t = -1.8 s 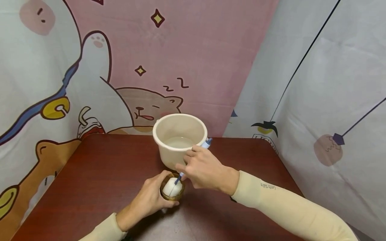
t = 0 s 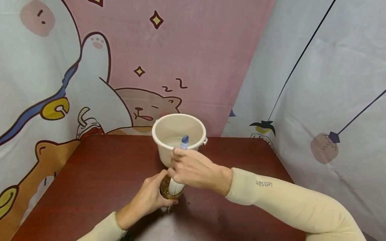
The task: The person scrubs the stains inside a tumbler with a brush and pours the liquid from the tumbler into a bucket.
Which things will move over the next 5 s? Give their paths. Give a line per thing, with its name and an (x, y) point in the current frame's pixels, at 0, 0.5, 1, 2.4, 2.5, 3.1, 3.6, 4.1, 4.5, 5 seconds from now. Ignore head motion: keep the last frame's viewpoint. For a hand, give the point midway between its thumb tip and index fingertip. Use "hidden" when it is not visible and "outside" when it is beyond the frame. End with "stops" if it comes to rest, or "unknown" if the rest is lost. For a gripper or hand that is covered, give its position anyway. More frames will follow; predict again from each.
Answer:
right hand: (180, 168) (189, 169) (189, 173) (185, 167) (185, 166) (186, 166) (188, 167) (186, 166) (188, 165) (190, 168)

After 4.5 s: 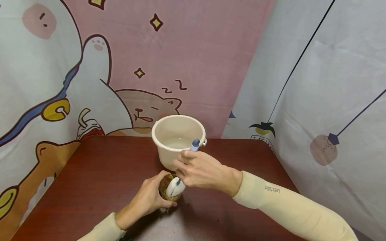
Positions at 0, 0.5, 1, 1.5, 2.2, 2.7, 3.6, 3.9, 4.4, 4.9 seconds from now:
white sponge brush with blue and white handle: (183, 170) (185, 171) (186, 172) (189, 170) (196, 167) (205, 164) (209, 169) (209, 172) (216, 171) (227, 168)
right hand: (187, 167) (190, 169) (194, 173) (193, 173) (201, 168) (209, 164) (213, 172) (215, 175) (221, 175) (231, 172)

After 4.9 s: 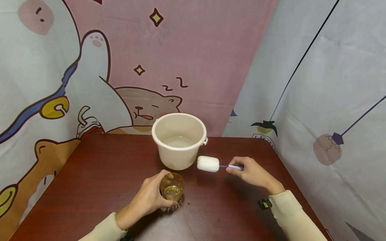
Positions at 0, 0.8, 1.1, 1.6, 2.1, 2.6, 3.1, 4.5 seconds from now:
right hand: (233, 172) (235, 173) (235, 173) (235, 173) (236, 173) (234, 167) (229, 159) (213, 140)

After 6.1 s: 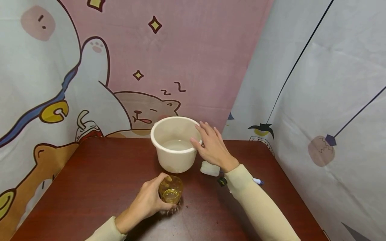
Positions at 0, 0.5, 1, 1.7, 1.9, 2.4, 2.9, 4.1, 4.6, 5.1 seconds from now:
amber glass tumbler: (171, 191) (170, 191) (171, 191) (171, 191) (170, 190) (170, 187) (166, 181) (158, 157) (157, 146) (160, 136)
left hand: (178, 194) (177, 194) (177, 194) (178, 195) (178, 194) (178, 189) (174, 183) (165, 157) (165, 145) (166, 136)

